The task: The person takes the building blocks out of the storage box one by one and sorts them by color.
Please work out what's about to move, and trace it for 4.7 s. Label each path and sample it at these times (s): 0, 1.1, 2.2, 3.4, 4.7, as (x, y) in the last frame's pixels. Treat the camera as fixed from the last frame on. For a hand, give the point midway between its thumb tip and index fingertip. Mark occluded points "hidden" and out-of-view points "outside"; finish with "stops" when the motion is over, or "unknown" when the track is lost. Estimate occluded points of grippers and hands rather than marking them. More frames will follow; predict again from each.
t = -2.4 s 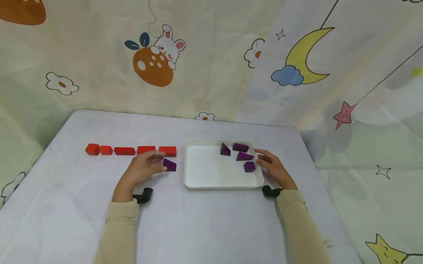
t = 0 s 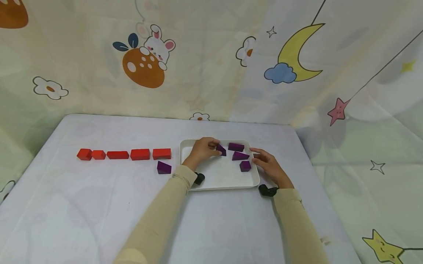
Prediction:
purple triangular prism block: (221, 150) (202, 150) (141, 165) hidden (141, 168)
left hand: (222, 149) (203, 147) (139, 164) (169, 160) (240, 162)

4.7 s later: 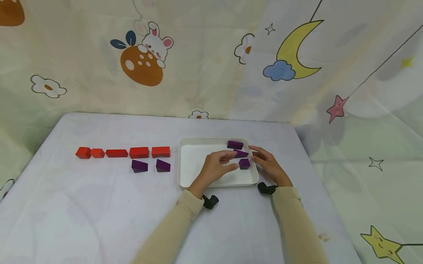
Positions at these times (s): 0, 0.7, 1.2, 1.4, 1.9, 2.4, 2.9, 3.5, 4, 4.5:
purple cube block: (244, 164) (244, 163) (244, 163) (242, 159) (222, 154) (174, 153) (130, 154) (120, 165) stops
left hand: (239, 160) (247, 163) (246, 164) (244, 160) (223, 155) (174, 153) (129, 152) (117, 164) (114, 160) (141, 149)

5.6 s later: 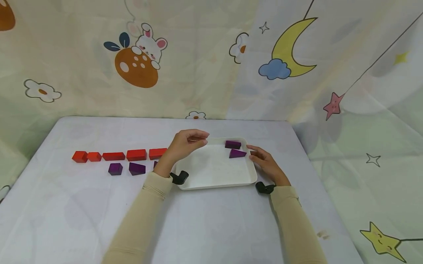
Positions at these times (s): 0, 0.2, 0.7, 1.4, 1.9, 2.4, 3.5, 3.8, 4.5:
long tapered purple block: (237, 154) (237, 154) (237, 154) (237, 154) (230, 145) (207, 147) (118, 161) (92, 166) (93, 169)
left hand: (209, 140) (216, 139) (231, 148) (236, 154) (229, 146) (206, 147) (113, 160) (88, 165) (86, 168)

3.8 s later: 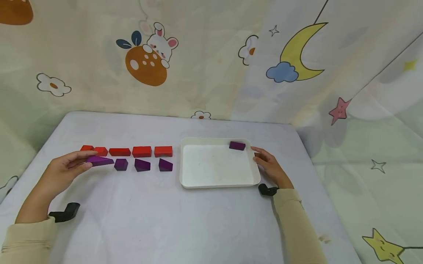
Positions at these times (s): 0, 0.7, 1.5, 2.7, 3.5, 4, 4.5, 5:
left hand: (95, 160) (93, 163) (115, 151) (193, 135) (223, 135) (230, 139) (234, 144) (236, 146)

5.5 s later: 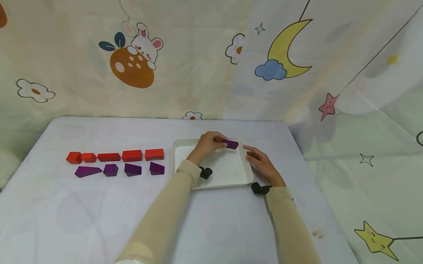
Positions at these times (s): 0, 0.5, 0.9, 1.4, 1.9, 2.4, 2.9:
purple rectangular bar block: (230, 144) (218, 140) (201, 143) (169, 148) (118, 150) (65, 160) (57, 170)
left hand: (228, 143) (215, 139) (198, 142) (165, 146) (113, 148) (61, 159) (45, 169)

